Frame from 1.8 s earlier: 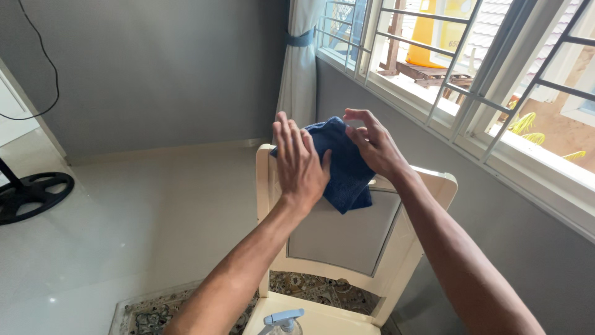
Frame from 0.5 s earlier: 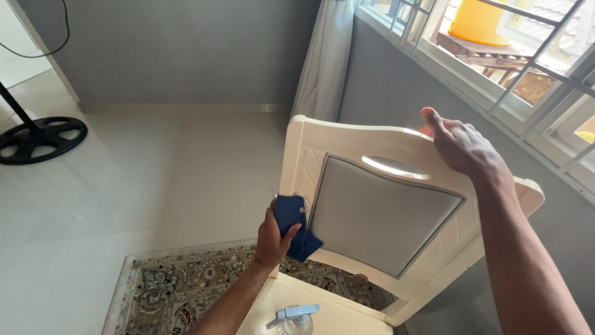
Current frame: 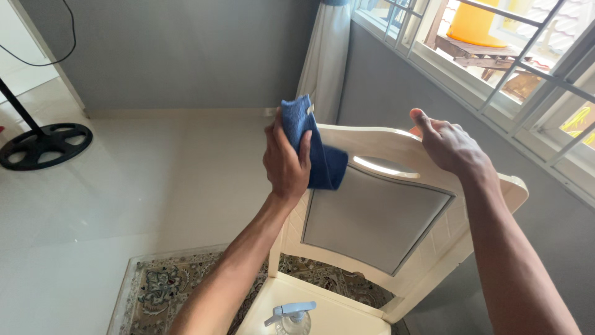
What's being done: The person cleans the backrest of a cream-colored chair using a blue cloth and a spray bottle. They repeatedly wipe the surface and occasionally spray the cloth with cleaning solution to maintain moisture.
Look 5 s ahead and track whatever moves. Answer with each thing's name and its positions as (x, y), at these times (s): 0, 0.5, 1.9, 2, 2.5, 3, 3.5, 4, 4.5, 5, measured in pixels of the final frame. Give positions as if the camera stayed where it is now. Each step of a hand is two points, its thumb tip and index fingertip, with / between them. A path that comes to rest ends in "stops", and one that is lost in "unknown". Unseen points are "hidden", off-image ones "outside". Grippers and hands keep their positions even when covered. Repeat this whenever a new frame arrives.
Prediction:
blue cloth: (314, 147) (289, 251) (313, 117) (315, 132) (292, 228) (274, 224) (269, 256) (262, 236) (248, 224) (261, 218)
clear spray bottle with blue trigger: (293, 321) (293, 321) (293, 321) (293, 321) (293, 321) (293, 321) outside (323, 273) (321, 274) (354, 307)
left hand: (307, 137)/(280, 116) (291, 252)/(286, 232) (304, 117)/(293, 91) (306, 130)/(294, 105) (284, 219)/(273, 201) (270, 224)/(267, 197) (268, 234)/(272, 214) (243, 208)/(253, 207) (228, 208)/(240, 207) (248, 199)/(259, 200)
right hand: (418, 110)/(418, 129) (417, 108)/(416, 130) (421, 110)/(418, 126) (421, 110)/(418, 126) (421, 124)/(430, 126) (331, 331)/(308, 278) (300, 326)/(280, 286) (324, 252)/(308, 227) (322, 244)/(312, 238) (351, 278)/(341, 255)

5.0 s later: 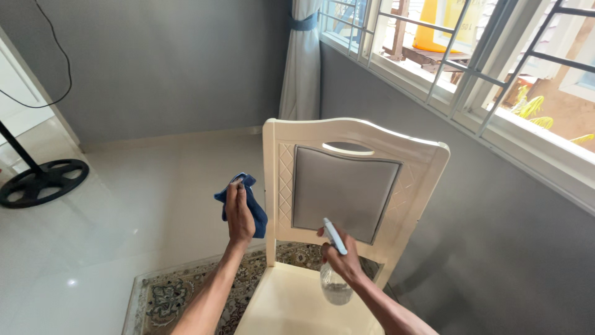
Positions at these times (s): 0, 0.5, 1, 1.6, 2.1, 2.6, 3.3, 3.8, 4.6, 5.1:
blue cloth: (251, 203) (274, 186) (271, 203) (269, 171) (282, 189) (293, 138) (296, 125) (285, 231) (285, 243) (301, 137)
clear spray bottle with blue trigger: (336, 270) (413, 264) (360, 270) (312, 300) (311, 287) stops
left hand: (239, 188)/(248, 189) (271, 174)/(270, 169) (261, 188)/(262, 184) (268, 172)/(265, 156) (282, 193)/(283, 175) (285, 140)/(284, 128) (285, 125)/(281, 113) (282, 230)/(276, 214) (281, 246)/(273, 229) (289, 134)/(285, 119)
right hand: (331, 247)/(321, 230) (414, 240)/(406, 232) (361, 256)/(354, 240) (297, 275)/(296, 265) (345, 256)/(322, 246) (415, 134)/(415, 136) (416, 137)/(414, 143) stops

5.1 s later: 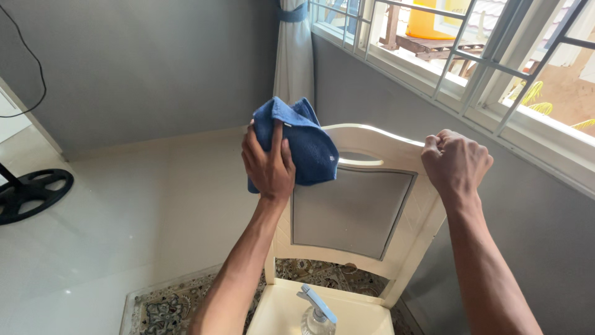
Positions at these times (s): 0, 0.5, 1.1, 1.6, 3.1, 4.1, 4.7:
blue cloth: (299, 142) (280, 255) (290, 167) (284, 234) (299, 152) (312, 147) (408, 173)
left hand: (285, 140)/(279, 121) (279, 253)/(273, 236) (285, 162)/(249, 138) (293, 237)/(273, 215) (302, 150)/(276, 123) (341, 143)/(323, 110) (416, 152)/(425, 117)
right hand: (436, 138)/(435, 143) (435, 138)/(432, 144) (439, 137)/(437, 145) (437, 137)/(435, 144) (438, 140)/(437, 147) (440, 138)/(435, 146) (450, 135)/(449, 124)

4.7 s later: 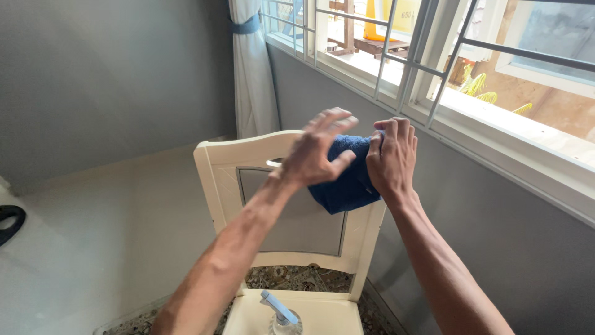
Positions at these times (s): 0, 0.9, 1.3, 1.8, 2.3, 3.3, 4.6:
blue cloth: (348, 175) (345, 242) (365, 157) (347, 255) (361, 197) (346, 224) (357, 221)
left hand: (349, 155)/(352, 122) (272, 121)/(269, 143) (269, 121)/(268, 142) (281, 126)/(270, 140) (284, 134)/(270, 140) (284, 133)/(277, 133) (262, 140)/(251, 135)
right hand: (379, 136)/(378, 126) (329, 254)/(334, 238) (341, 168)/(354, 139) (329, 270)/(333, 260) (336, 205)/(340, 197) (325, 236)/(328, 230) (339, 231)/(345, 219)

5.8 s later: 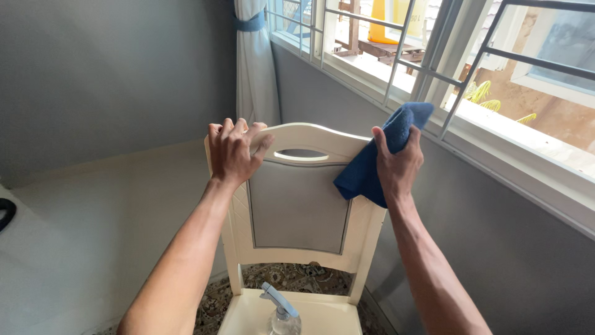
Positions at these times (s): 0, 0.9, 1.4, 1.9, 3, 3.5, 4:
blue cloth: (379, 156) (380, 165) (360, 250) (376, 175) (380, 172) (359, 230) (355, 221)
left hand: (273, 135)/(261, 128) (268, 134)/(258, 127) (308, 157)/(305, 122) (299, 154)/(299, 118) stops
right hand: (376, 131)/(403, 126) (369, 142)/(396, 141) (358, 231)/(374, 229) (363, 156)/(400, 147) (352, 182)/(373, 161) (353, 246)/(351, 236) (338, 235)/(342, 227)

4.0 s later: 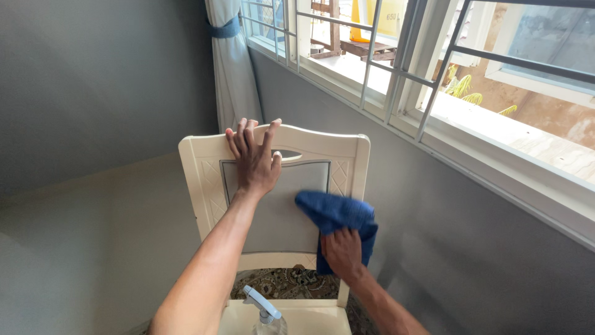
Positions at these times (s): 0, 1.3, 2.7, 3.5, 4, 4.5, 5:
blue cloth: (339, 221) (341, 225) (347, 174) (344, 170) (340, 249) (362, 209) (345, 268)
right hand: (324, 237)/(327, 228) (327, 240)/(328, 236) (352, 164)/(377, 148) (364, 137)/(358, 147) (367, 211)/(355, 206) (376, 162)/(353, 167) (360, 227)/(354, 228)

